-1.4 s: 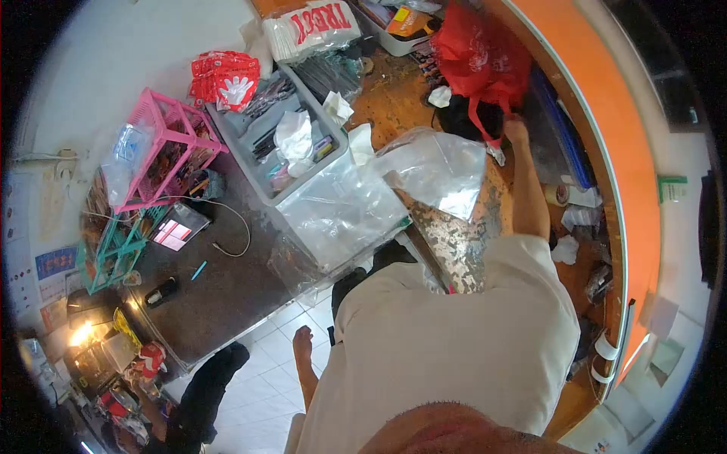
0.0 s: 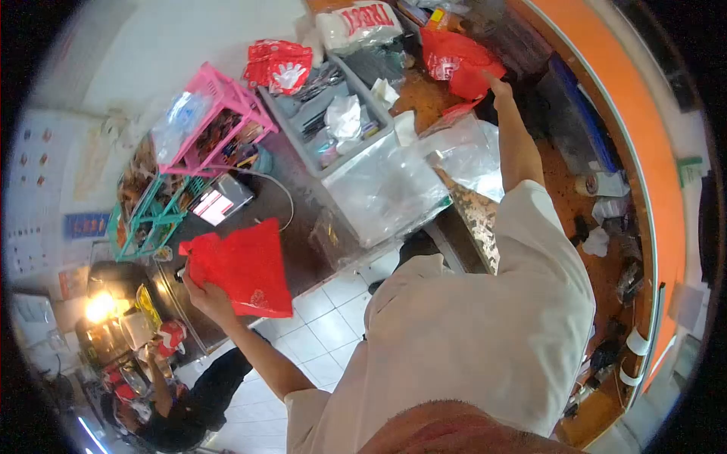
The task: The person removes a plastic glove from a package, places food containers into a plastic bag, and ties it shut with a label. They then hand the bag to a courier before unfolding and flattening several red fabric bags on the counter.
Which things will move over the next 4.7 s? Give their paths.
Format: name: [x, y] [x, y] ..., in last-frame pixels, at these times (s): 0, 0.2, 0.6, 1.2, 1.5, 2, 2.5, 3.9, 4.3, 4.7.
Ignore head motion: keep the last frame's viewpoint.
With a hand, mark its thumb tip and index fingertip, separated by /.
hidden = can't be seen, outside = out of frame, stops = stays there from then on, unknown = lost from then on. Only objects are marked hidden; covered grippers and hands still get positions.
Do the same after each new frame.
red fabric bag with white print: [242, 268] [246, 246] [248, 272] stops
red fabric bag with white print: [459, 61] [451, 63] [382, 85] [308, 200] [307, 216] [337, 227] [296, 222] [417, 147] [494, 67] [482, 65]
left hand: [207, 284]/[191, 267] [233, 269]/[220, 248] [318, 195]/[279, 170] [239, 233]/[240, 226] [234, 249]/[239, 246] [280, 222]/[270, 219] [232, 243]/[235, 248] [395, 268]/[397, 242] [288, 284]/[280, 280] [266, 332]/[262, 328]
right hand: [484, 74]/[490, 77] [475, 56]/[476, 58] [341, 68]/[336, 85] [316, 181]/[307, 151] [310, 187]/[308, 181] [296, 207]/[299, 207] [327, 173]/[323, 170] [441, 112]/[430, 102] [519, 70]/[523, 63] [331, 227]/[325, 216]

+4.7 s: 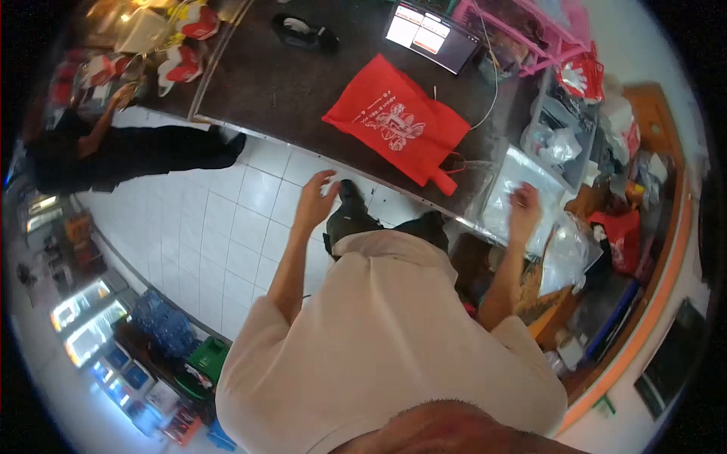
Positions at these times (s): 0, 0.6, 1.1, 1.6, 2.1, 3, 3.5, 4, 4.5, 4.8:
left hand: [338, 185]/[333, 173] [304, 186]/[304, 179] [219, 126]/[215, 122] [196, 82]/[183, 83] [208, 85]/[199, 75] [252, 112]/[248, 76] stops
right hand: [516, 198]/[523, 188] [437, 192]/[441, 185] [365, 145]/[372, 139] [266, 138]/[279, 130] [271, 140]/[285, 136] [388, 113]/[405, 99] stops

